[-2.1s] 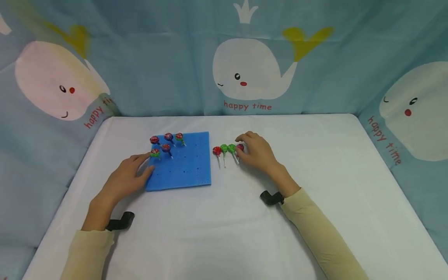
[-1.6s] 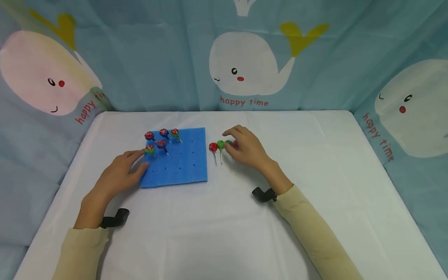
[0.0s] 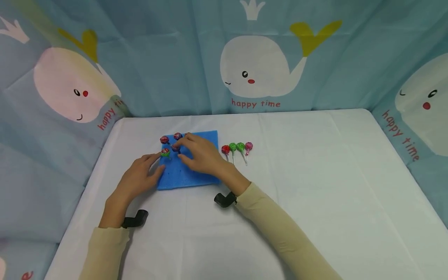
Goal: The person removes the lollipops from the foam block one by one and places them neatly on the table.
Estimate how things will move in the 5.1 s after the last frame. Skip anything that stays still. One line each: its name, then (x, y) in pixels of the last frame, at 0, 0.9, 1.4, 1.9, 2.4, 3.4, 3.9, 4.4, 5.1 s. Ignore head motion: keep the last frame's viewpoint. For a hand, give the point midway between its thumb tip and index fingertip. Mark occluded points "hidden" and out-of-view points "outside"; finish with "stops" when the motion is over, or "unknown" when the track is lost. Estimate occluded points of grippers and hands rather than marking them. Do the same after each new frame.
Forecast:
purple lollipop: (176, 149) (176, 148) (176, 148) (176, 147) (175, 143) (195, 143) (215, 141) (236, 137) (254, 137)
right hand: (171, 153) (166, 151) (166, 150) (167, 148) (165, 142) (186, 143) (209, 142) (232, 137) (249, 136)

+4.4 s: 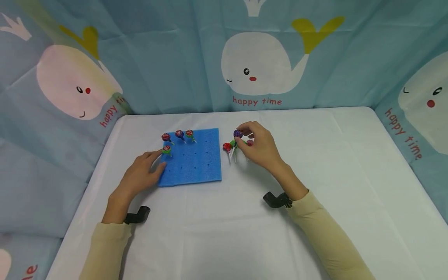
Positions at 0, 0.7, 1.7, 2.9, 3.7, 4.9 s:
purple lollipop: (237, 135) (255, 135) (260, 143) stops
right hand: (232, 135) (250, 134) (255, 143) (252, 142) (234, 142) (200, 140)

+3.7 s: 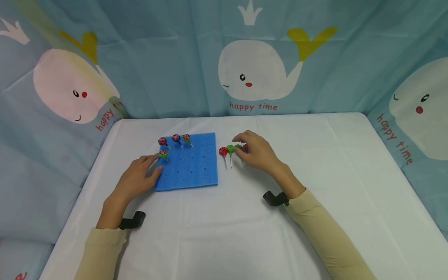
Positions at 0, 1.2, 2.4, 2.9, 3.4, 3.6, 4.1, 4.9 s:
green lollipop: (186, 138) (186, 138) (186, 138) (187, 139) (188, 139) (188, 139) (191, 136) (205, 137)
right hand: (230, 146) (197, 144) (183, 136) (177, 141) (179, 140) (180, 138) (183, 136) (198, 137)

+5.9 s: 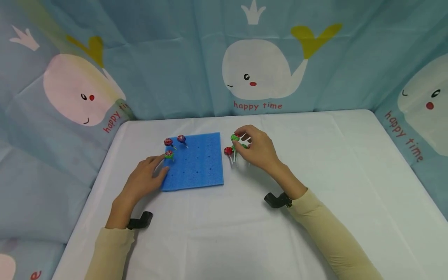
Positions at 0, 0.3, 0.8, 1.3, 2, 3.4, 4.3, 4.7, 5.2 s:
green lollipop: (234, 138) (241, 140) (253, 141) (266, 141) (268, 145) stops
right hand: (230, 139) (236, 141) (249, 141) (263, 141) (264, 145) (255, 143) (222, 148) (207, 149) (188, 153)

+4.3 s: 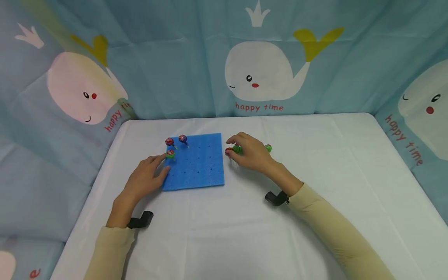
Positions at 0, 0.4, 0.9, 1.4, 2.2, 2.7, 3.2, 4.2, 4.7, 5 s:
green lollipop: (170, 155) (170, 155) (170, 155) (170, 155) (170, 155) (170, 155) (170, 155) (179, 150) (193, 155) (211, 153)
right hand: (223, 149) (208, 149) (190, 152) (174, 151) (162, 155) (163, 156) (162, 156) (171, 150) (186, 156) (204, 154)

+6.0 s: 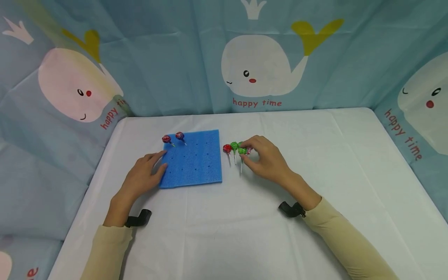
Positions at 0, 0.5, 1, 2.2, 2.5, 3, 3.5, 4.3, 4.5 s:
green lollipop: (242, 151) (259, 145) (273, 141) (274, 144) stops
right hand: (237, 153) (254, 144) (269, 142) (270, 144) (269, 141) (259, 139) (241, 140) (211, 142) (204, 141)

